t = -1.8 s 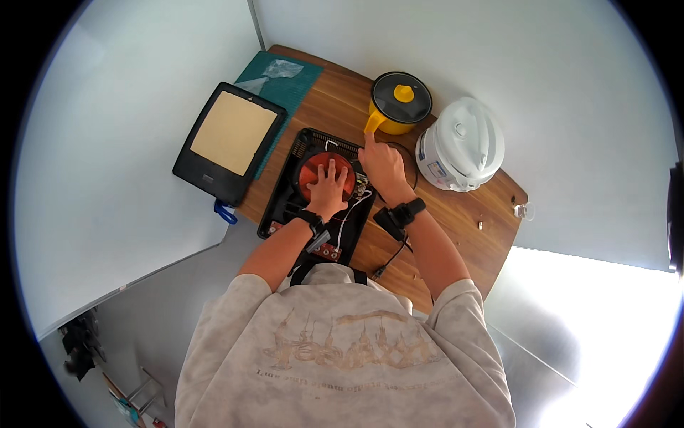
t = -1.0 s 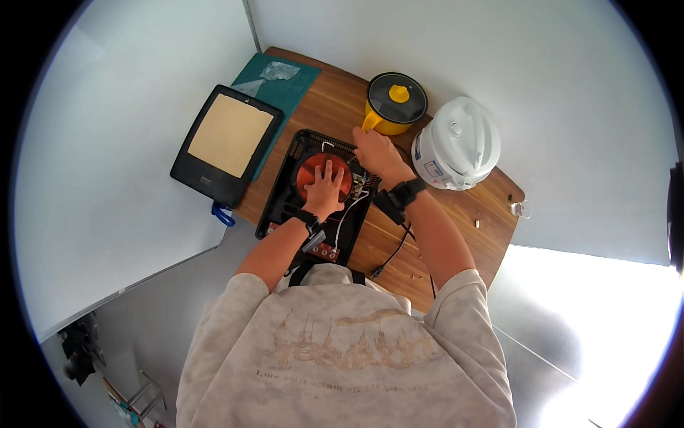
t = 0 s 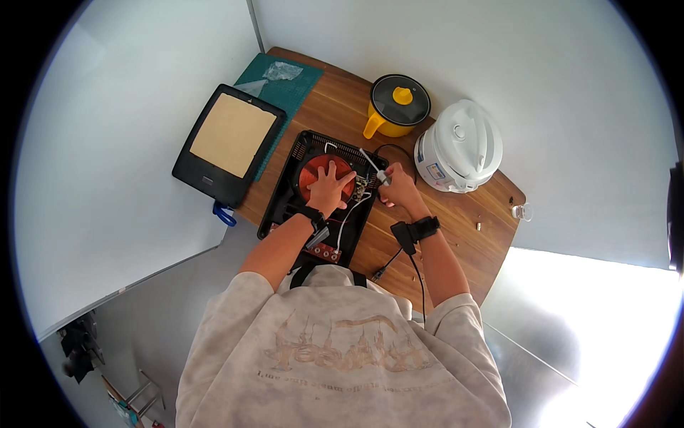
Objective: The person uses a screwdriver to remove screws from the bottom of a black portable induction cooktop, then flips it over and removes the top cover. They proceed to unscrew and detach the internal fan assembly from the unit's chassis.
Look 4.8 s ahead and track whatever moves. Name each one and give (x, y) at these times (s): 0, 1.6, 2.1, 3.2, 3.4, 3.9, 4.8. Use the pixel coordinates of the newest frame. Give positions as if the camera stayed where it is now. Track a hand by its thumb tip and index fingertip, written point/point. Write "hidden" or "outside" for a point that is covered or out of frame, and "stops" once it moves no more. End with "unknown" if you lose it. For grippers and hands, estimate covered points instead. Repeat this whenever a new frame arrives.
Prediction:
silver metal screwdriver: (378, 172) (371, 179) (364, 167) (380, 167) (374, 176) (371, 182) (369, 174)
left hand: (343, 207)/(355, 172) (343, 207)/(356, 173) (345, 207)/(357, 172) (338, 200)/(359, 176) (334, 192)/(355, 173) (332, 198)/(347, 169) (330, 181)/(344, 174)
right hand: (378, 185)/(386, 177) (374, 180)/(381, 180) (368, 171)/(373, 166) (386, 178)/(387, 166) (374, 185)/(381, 183) (371, 186)/(380, 188) (369, 179)/(377, 178)

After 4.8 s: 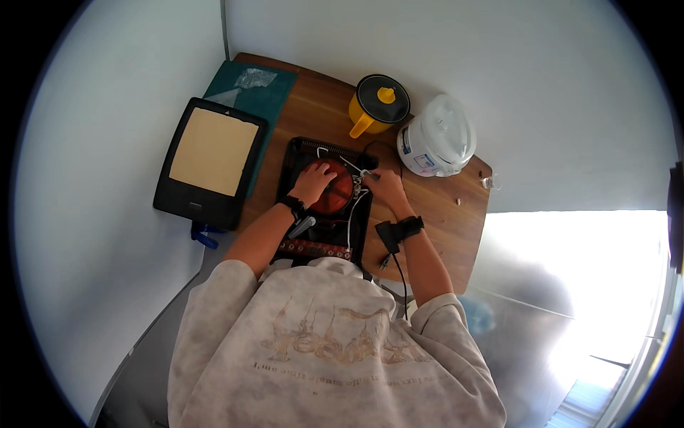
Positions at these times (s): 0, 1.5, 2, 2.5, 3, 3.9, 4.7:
left hand: (322, 184)/(333, 175) (316, 190)/(333, 176) (317, 187)/(332, 176) (314, 193)/(332, 175) (318, 187)/(332, 176) (318, 188)/(332, 177) (335, 195)/(339, 177)
right hand: (364, 177)/(368, 174) (372, 178)/(375, 174) (373, 183)/(374, 172) (373, 183)/(370, 169) (368, 182)/(362, 172) (359, 180)/(360, 175) (359, 162)/(365, 166)

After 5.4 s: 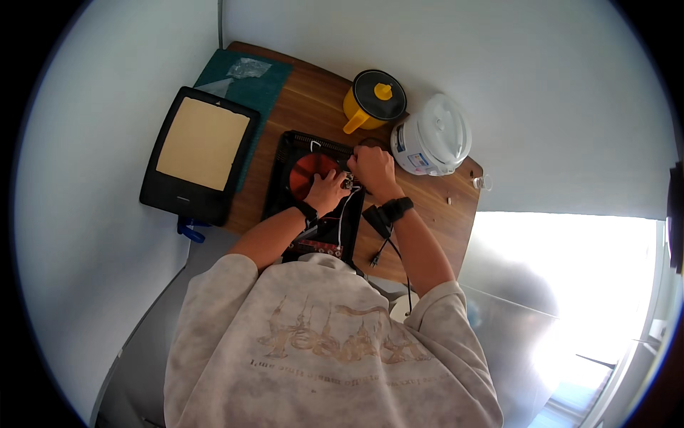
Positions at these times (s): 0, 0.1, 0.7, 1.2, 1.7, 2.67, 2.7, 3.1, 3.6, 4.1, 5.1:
silver metal screwdriver: (348, 162) (349, 162) (350, 157) (345, 157) (356, 152) (362, 157) (361, 158) (367, 167) (365, 168) (361, 166) (370, 165)
right hand: (353, 158)/(358, 159) (354, 158)/(360, 158) (356, 148)/(363, 147) (346, 154)/(352, 151) (351, 150)/(357, 151) (369, 145)/(376, 147) (370, 146)/(377, 149) (374, 168)/(380, 161) (371, 171)/(375, 163) (367, 173)/(367, 163) (374, 166)/(377, 164)

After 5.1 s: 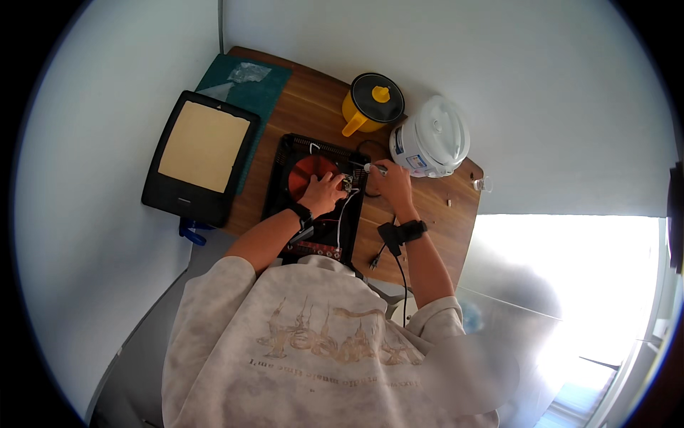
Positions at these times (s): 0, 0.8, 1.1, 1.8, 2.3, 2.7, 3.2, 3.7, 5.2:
silver metal screwdriver: (368, 167) (357, 172) (357, 171) (347, 168) (344, 164) (358, 162) (353, 171) stops
right hand: (372, 167)/(375, 166) (361, 171)/(363, 175) (362, 169)/(363, 173) (348, 168)/(356, 174) (343, 164)/(353, 166) (359, 164)/(364, 163) (354, 172)/(359, 171) stops

